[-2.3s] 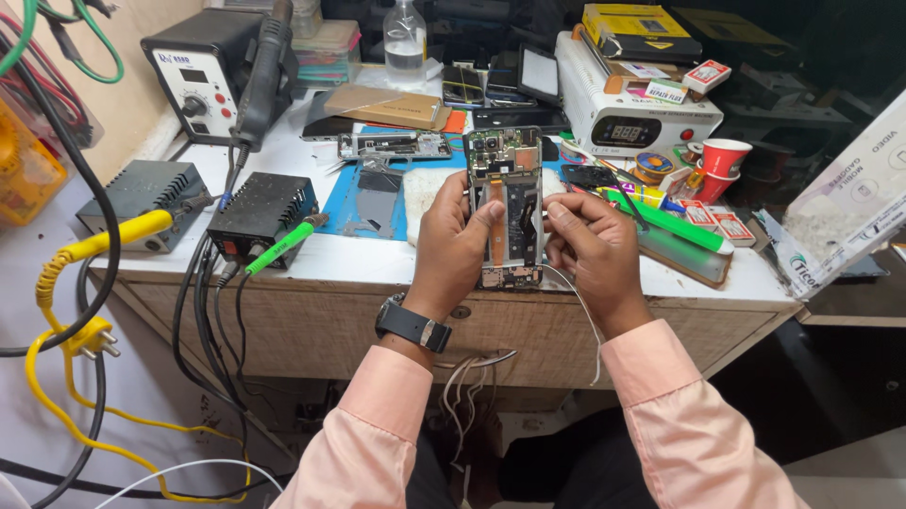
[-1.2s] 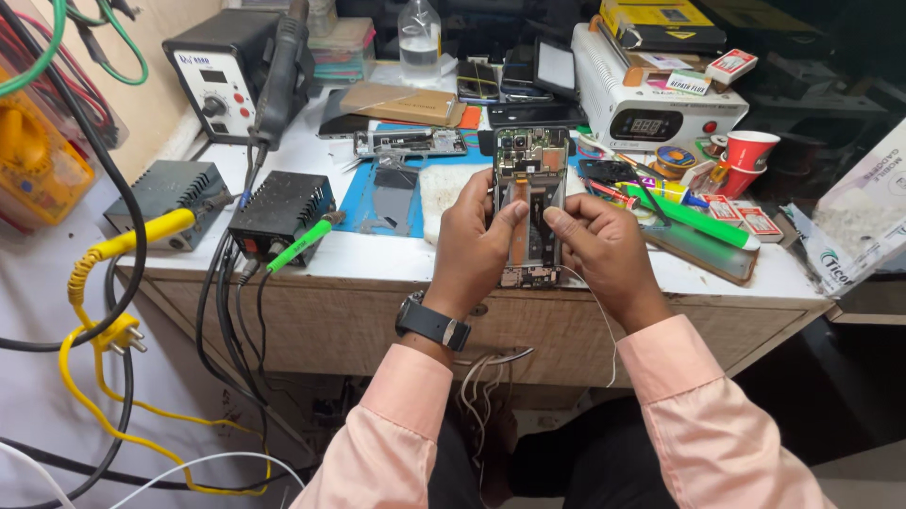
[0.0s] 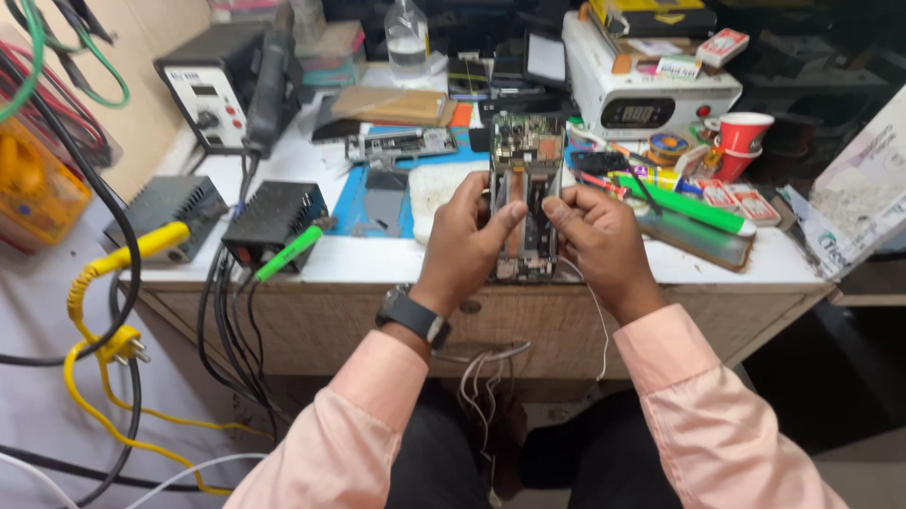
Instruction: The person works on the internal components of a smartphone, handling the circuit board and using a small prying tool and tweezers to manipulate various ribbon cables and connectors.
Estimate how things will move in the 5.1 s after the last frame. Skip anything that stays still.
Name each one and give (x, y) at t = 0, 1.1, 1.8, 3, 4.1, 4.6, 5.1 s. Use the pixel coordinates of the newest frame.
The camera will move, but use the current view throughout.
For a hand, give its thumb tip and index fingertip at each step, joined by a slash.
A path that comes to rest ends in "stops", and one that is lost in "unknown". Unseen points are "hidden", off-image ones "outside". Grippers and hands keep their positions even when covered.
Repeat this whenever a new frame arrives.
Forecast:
opened smartphone with exposed circuit board: (527, 198) (520, 206) (510, 204) (525, 219) (511, 289) (566, 179) (515, 292)
metal tweezers with perforated handle: (371, 156) (371, 156) (371, 156) (371, 156) hidden hidden (319, 93)
left hand: (518, 209)/(507, 192) (511, 209)/(507, 208) (502, 205)/(505, 196) (512, 221)/(525, 214) (507, 240)/(512, 235) (509, 264)/(509, 252) (522, 219)/(523, 188)
right hand: (553, 208)/(547, 218) (542, 209)/(540, 223) (549, 203)/(544, 222) (599, 97)/(590, 100) (338, 149)/(323, 156) (335, 147)/(337, 153) (310, 48)/(310, 48)

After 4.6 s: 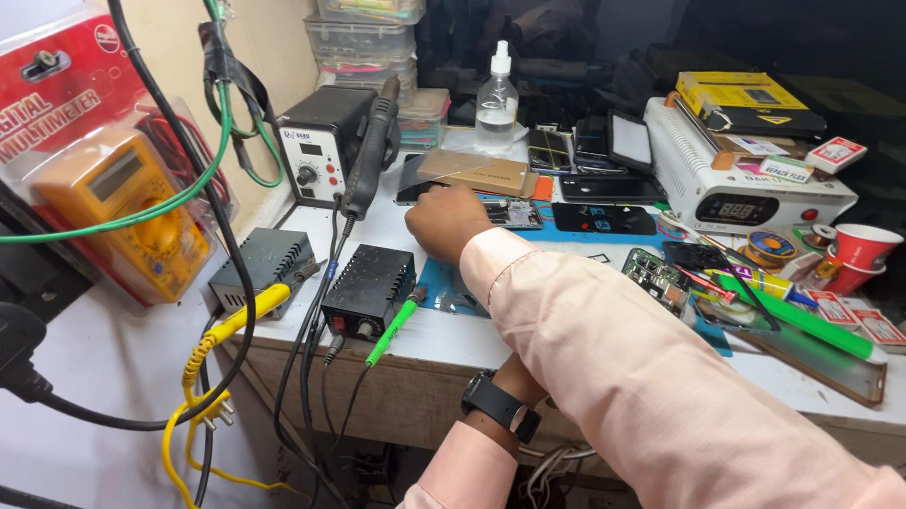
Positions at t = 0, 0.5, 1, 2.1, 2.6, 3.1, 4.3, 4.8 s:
opened smartphone with exposed circuit board: (651, 283) (602, 403) (616, 343) (605, 323) (605, 325) (611, 328) (623, 346) (625, 355)
metal tweezers with perforated handle: hidden (436, 189) (758, 191) (656, 255) (667, 251) (767, 323) (781, 315) (774, 304)
left hand: (583, 360)/(583, 345) (616, 330)/(617, 296) (615, 335)/(618, 334) (594, 316)/(607, 307) (597, 318)/(607, 313) (603, 322)/(613, 313) (619, 343)/(622, 336) (626, 351)/(628, 347)
right hand: (431, 228)/(431, 232) (438, 153)/(438, 153) (815, 133)/(805, 141) (677, 198)/(691, 178) (669, 245)/(691, 207) (723, 309)/(720, 285) (731, 303)/(720, 304) (748, 298)/(715, 315)

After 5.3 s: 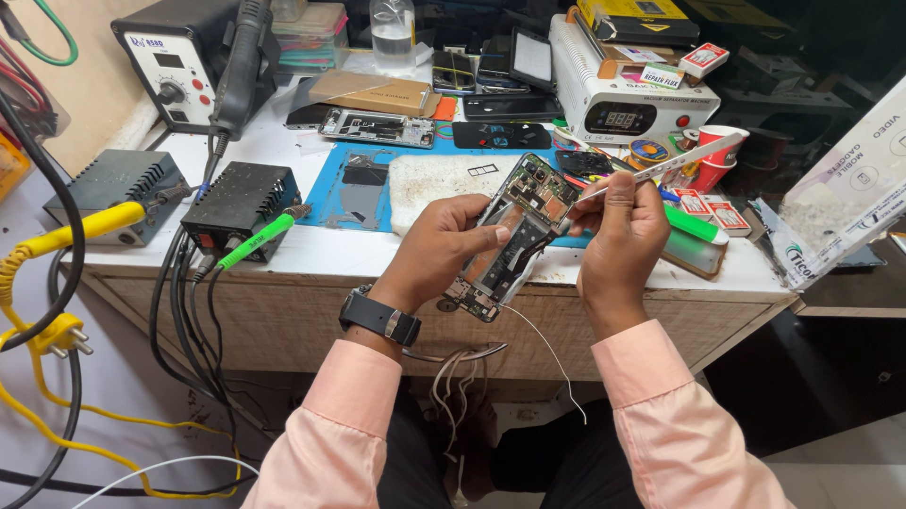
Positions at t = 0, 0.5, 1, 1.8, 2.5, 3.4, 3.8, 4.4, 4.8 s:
metal tweezers with perforated handle: (657, 170) (660, 169) (655, 169) (645, 163) (631, 161) (622, 173) (640, 164) (656, 163) (647, 165)
right hand: (626, 172)/(596, 193) (617, 174)/(594, 189) (601, 176)/(590, 189) (596, 176)/(582, 198) (603, 171)/(586, 202) stops

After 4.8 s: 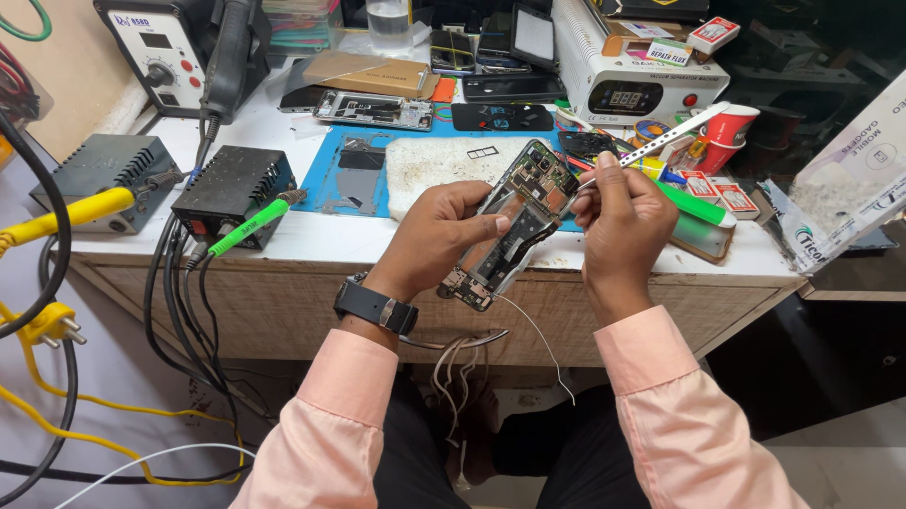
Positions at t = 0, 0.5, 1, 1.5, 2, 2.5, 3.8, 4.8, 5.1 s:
opened smartphone with exposed circuit board: (512, 225) (514, 229) (514, 230) (514, 230) (515, 227) (511, 218) (500, 203) (504, 210) (505, 215)
metal tweezers with perforated handle: (651, 146) (636, 154) (635, 154) (636, 153) (630, 154) (661, 142) (640, 197) (643, 176) (642, 178)
left hand: (509, 223)/(513, 220) (508, 226)/(512, 225) (511, 226)/(510, 229) (511, 227)/(512, 227) (509, 223)/(513, 222) (503, 214)/(503, 219) (493, 200)/(494, 205) (499, 206)/(491, 215) (501, 211)/(497, 217)
right hand: (608, 154)/(585, 181) (603, 162)/(591, 195) (601, 163)/(591, 196) (603, 164)/(593, 197) (603, 156)/(591, 198) (603, 158)/(585, 177) (600, 175)/(580, 172) (604, 168)/(597, 173) (608, 166)/(604, 165)

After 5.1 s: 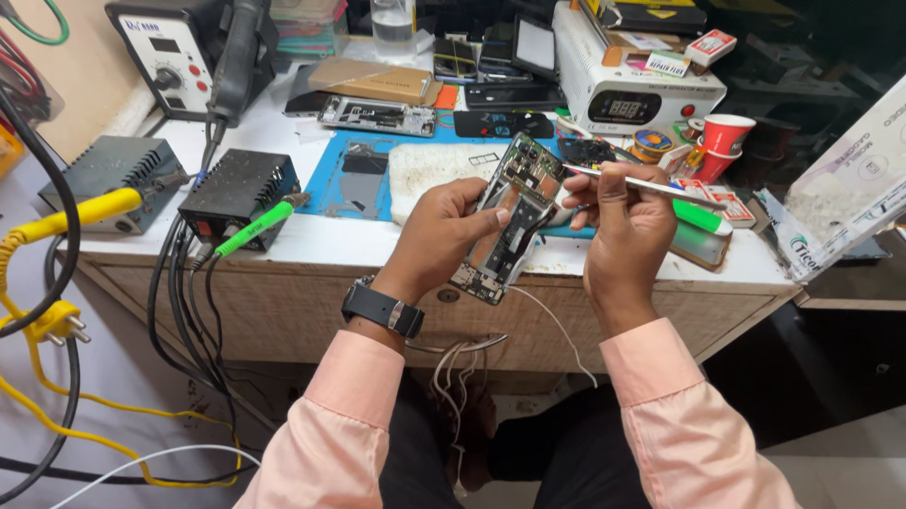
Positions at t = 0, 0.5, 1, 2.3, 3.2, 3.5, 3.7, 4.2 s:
opened smartphone with exposed circuit board: (511, 219) (513, 218) (513, 221) (506, 212) (505, 209) (498, 201) stops
metal tweezers with perforated handle: (646, 185) (644, 183) (644, 184) (600, 220) (568, 202) (529, 223) (523, 227) (518, 222)
left hand: (507, 215)/(503, 221) (509, 216)/(509, 217) (510, 219)/(505, 222) (502, 208)/(502, 209) (499, 203)/(495, 212) (494, 197)/(492, 207) stops
right hand: (613, 173)/(609, 172) (610, 170)/(604, 171) (611, 172)/(603, 174) (556, 208)/(552, 193) (540, 190)/(553, 184) (501, 198)/(519, 203) (492, 199)/(513, 207) (488, 200)/(507, 204)

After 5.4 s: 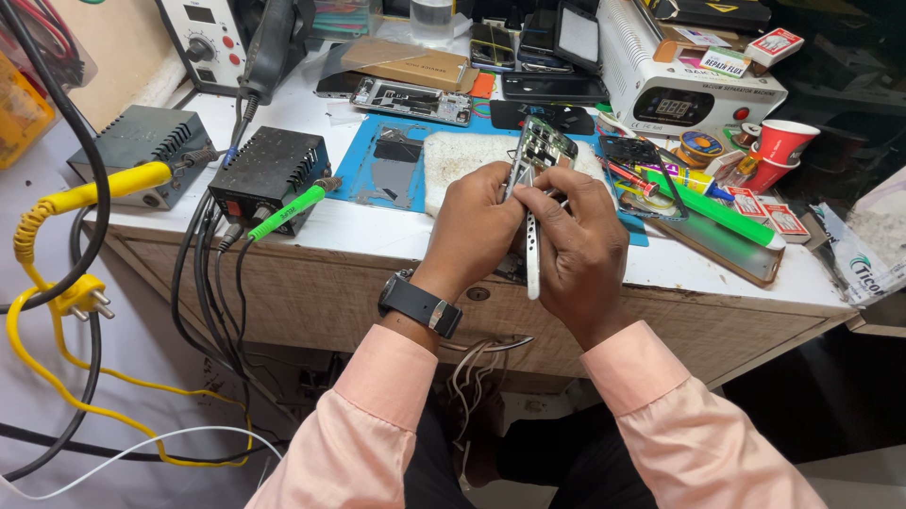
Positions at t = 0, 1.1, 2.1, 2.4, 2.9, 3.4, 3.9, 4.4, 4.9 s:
opened smartphone with exposed circuit board: (532, 191) (537, 197) (429, 178) (418, 194) (608, 197) (507, 218) (538, 198) (532, 206) (533, 206)
metal tweezers with perforated handle: (532, 238) (652, 134) (686, 246) stops
left hand: (519, 195)/(530, 193) (531, 191)/(536, 182) (423, 176)/(431, 160) (413, 188)/(420, 176) (606, 192)/(606, 183) (502, 209)/(509, 196) (534, 194)/(540, 181) (530, 200)/(539, 187) (535, 197)/(536, 196)
right hand: (534, 209)/(521, 186) (675, 156)/(682, 143) (546, 385)/(546, 341) (531, 394)/(533, 354) (511, 384)/(513, 349) (506, 372)/(509, 346) (512, 394)/(513, 370) (510, 402)/(508, 393) (586, 176)/(586, 152)

